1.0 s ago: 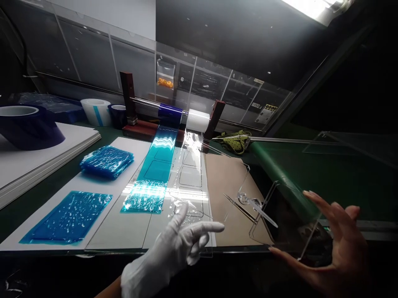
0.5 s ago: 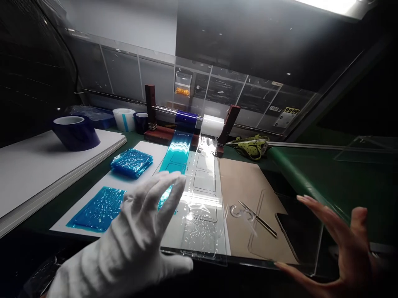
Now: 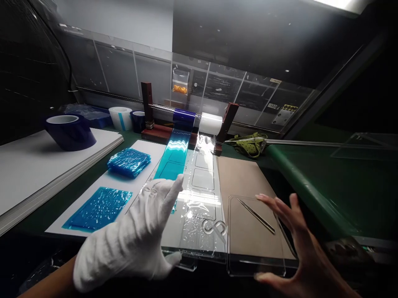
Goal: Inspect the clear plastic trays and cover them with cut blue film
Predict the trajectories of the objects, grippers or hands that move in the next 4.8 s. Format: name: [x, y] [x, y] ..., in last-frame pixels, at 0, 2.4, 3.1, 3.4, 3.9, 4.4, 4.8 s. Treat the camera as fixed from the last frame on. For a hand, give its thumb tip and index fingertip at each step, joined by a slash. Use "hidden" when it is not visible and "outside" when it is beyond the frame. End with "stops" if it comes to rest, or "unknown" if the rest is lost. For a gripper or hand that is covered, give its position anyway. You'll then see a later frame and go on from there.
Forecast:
clear plastic tray: [256, 236] [234, 178] stops
clear plastic tray: [177, 228] [167, 214] [174, 245] [178, 262] [186, 285] [193, 285] [199, 274]
metal craft knife: [257, 217] [257, 217] [254, 212] [216, 254] [205, 278] [210, 282] [217, 283]
clear plastic sprue: [215, 227] [222, 169] stops
left hand: [178, 252]/[177, 184] [182, 219]/[165, 193] unknown
right hand: [257, 260]/[272, 203] [231, 187]/[246, 168] [248, 208]/[245, 208] [220, 253]/[209, 263] outside outside outside

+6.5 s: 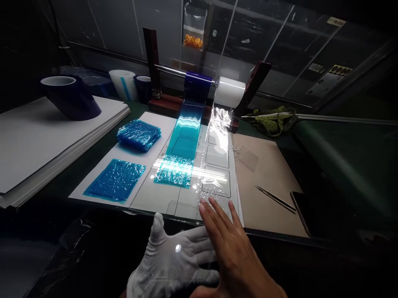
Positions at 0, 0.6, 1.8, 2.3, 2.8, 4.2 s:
clear plastic tray: [248, 158] [248, 158] [248, 158] [245, 155] [257, 154] [226, 230]
clear plastic tray: [190, 244] [215, 197] [216, 177] stops
clear plastic sprue: [236, 150] [236, 150] [236, 150] [234, 150] [250, 149] [244, 228]
left hand: [154, 212]/[215, 223] [172, 182]/[209, 193] [162, 171]/[192, 175] unknown
right hand: [187, 287]/[201, 207] [218, 207]/[220, 166] [221, 181]/[219, 152] [240, 144]/[246, 139] [259, 139]/[255, 147] [261, 211]/[244, 222]

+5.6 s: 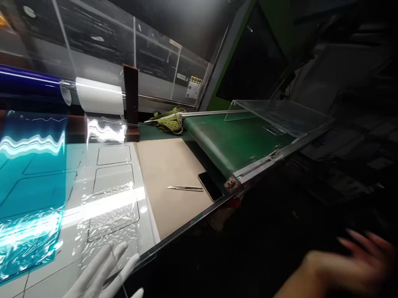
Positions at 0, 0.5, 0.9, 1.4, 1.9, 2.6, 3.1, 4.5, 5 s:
clear plastic tray: hidden hidden hidden outside outside outside [105, 266] [114, 177] [115, 180]
metal craft knife: [185, 188] [185, 188] [183, 184] [116, 291] outside [127, 297] [186, 193] [171, 191] [171, 191]

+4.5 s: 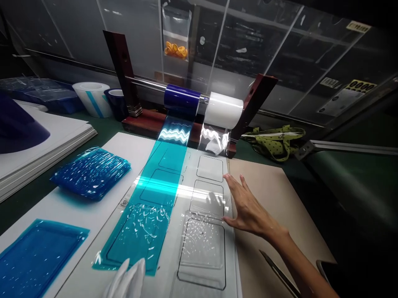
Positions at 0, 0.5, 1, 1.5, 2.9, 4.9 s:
clear plastic tray with film backing: outside outside outside outside outside [158, 182]
metal craft knife: [280, 274] [280, 274] [279, 272] [243, 294] outside hidden
right hand: [224, 213]/[225, 176] [219, 207]/[218, 171] [277, 270]/[281, 271] [225, 275]/[218, 271] outside unknown

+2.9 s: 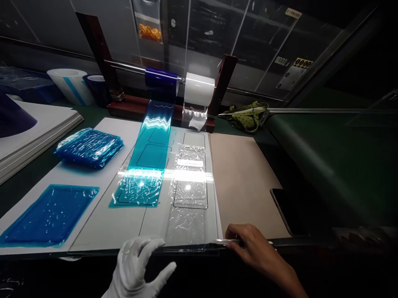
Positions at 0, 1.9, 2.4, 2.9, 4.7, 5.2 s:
clear plastic tray: [190, 189] [190, 189] [190, 189] [190, 189] [159, 112] [162, 112]
clear plastic tray with film backing: [187, 225] [150, 152] stops
metal craft knife: [239, 242] hidden [195, 159] [226, 163] hidden hidden
left hand: [166, 256]/[160, 242] [143, 135]/[138, 131] unknown

